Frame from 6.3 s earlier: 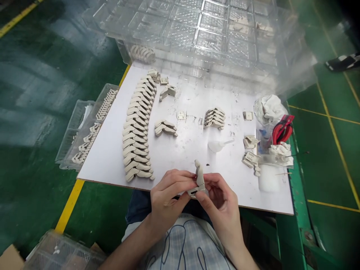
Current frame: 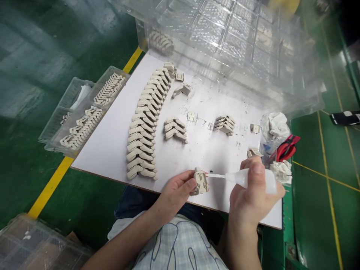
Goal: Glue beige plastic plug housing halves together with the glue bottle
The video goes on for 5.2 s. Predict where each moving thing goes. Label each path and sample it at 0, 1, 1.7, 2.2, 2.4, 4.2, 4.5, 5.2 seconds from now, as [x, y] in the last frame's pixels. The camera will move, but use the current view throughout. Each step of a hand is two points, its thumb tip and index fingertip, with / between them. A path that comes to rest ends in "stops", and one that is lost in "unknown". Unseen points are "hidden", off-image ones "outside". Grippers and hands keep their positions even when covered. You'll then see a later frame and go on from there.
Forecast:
beige plug housing body: [200, 181] [200, 183] [200, 183] [200, 182] [200, 182] hidden hidden [207, 226]
small beige cover plate: [192, 117] [192, 117] [192, 117] [192, 117] [192, 117] [192, 117] [189, 113] [211, 203]
translucent glue bottle: [252, 180] [248, 180] [250, 183] [252, 188] [250, 190] hidden hidden [196, 155]
right hand: [255, 164]/[245, 185] [249, 163]/[243, 186] [250, 166]/[244, 190] [251, 170]/[246, 196] [247, 172]/[245, 199] [218, 110]/[207, 114] [192, 116]/[183, 115] [212, 201]/[207, 199]

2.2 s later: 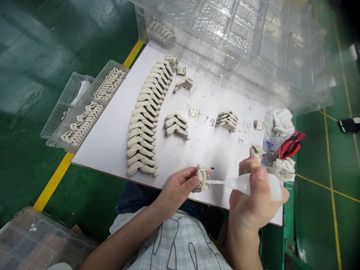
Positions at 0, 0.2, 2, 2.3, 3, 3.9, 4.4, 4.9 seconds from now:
beige plug housing body: [202, 178] [202, 179] hidden hidden [203, 216] [199, 185] stops
small beige cover plate: [193, 113] [193, 113] [193, 113] [191, 108] [214, 201] [215, 181] stops
translucent glue bottle: [256, 186] [254, 187] hidden hidden [198, 152] stops
thin metal needle: hidden hidden hidden hidden hidden outside [243, 181] [245, 187]
right hand: [255, 167]/[249, 193] [251, 169]/[248, 196] [222, 105]/[209, 110] [193, 112]/[184, 110] [213, 198]/[208, 196] [342, 179]/[305, 180] [276, 171]/[262, 179] [288, 176]/[273, 185]

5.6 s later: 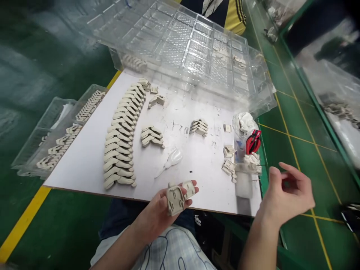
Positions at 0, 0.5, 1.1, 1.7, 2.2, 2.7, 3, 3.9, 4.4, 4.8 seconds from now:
beige plug housing body: [175, 200] [175, 217] [177, 188] [180, 186] [187, 194] [185, 193] [184, 193] [184, 193] [182, 196] [181, 196]
small beige cover plate: [188, 189] [190, 200] [184, 188] [182, 191] hidden hidden hidden hidden hidden hidden
left hand: [167, 195]/[185, 191] [165, 223]/[187, 217] [182, 195]/[180, 179] [180, 189]/[182, 186] [182, 194]/[186, 196] [181, 191]/[182, 198] [179, 192]/[181, 200] [182, 194]/[183, 197] [180, 194]/[179, 203] [180, 193]/[177, 205]
right hand: [270, 167]/[274, 170] [197, 193]/[186, 197] [188, 199]/[184, 188] [189, 198]/[186, 188] [189, 195]/[188, 195] [187, 193]/[186, 195] [186, 194]/[186, 196] [186, 196]/[187, 197] [183, 197]/[183, 200] [183, 199]/[183, 206]

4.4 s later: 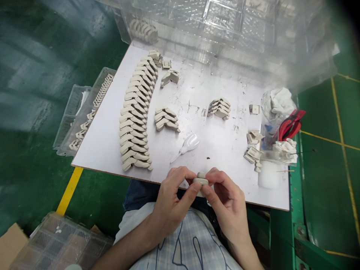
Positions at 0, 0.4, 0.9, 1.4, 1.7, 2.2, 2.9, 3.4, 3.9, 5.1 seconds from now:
beige plug housing body: [201, 183] [199, 183] [203, 180] [202, 195] [200, 188] [192, 201] [181, 182] [179, 175] stops
beige housing end piece: [253, 155] [253, 155] [253, 155] [253, 155] [256, 155] [211, 204] [194, 172] [195, 168] stops
translucent glue bottle: [190, 143] [190, 143] [190, 143] [190, 143] [190, 143] [190, 143] [259, 157] [259, 160] [240, 157] [242, 158]
left hand: [198, 181]/[197, 190] [199, 180]/[195, 191] [197, 182]/[199, 184] [210, 207]/[209, 189] [204, 197]/[204, 179] [187, 201]/[202, 200] [174, 181]/[190, 177] [172, 168]/[190, 168] stops
right hand: [202, 185]/[202, 188] [202, 187]/[202, 193] [206, 180]/[203, 174] [237, 168]/[240, 167] [255, 154]/[259, 151] [219, 205]/[206, 190] [256, 159]/[249, 150] [266, 140]/[254, 163] [241, 138]/[236, 165] [240, 138]/[241, 169]

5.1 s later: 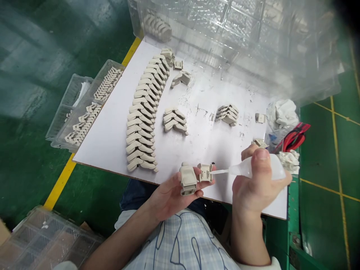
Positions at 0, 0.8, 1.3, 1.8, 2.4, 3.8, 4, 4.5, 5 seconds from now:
beige plug housing body: [188, 178] [195, 183] [201, 179] [203, 178] [202, 178] [204, 177] [202, 174] [203, 175] [208, 178]
beige housing end piece: [205, 173] [217, 176] [221, 173] [219, 174] [218, 175] [238, 186] [218, 184] [218, 183] [220, 187]
translucent glue bottle: [256, 168] [238, 151] [234, 152] stops
thin metal needle: hidden [291, 181] [291, 181] [289, 188] [234, 180] [302, 184] stops
left hand: [182, 171]/[199, 173] [187, 169]/[204, 174] [196, 163]/[208, 168] [197, 163]/[209, 167] [196, 164]/[209, 168] [204, 177]/[210, 170] [204, 173]/[204, 165] [210, 180]/[206, 166] [216, 191]/[211, 170]
right hand: [257, 148]/[254, 178] [231, 150]/[233, 154] [311, 160]/[323, 164] [320, 185]/[302, 194] [266, 173]/[257, 181] [232, 194]/[231, 177] [215, 194]/[224, 181] [213, 191]/[219, 178] [212, 191]/[215, 176]

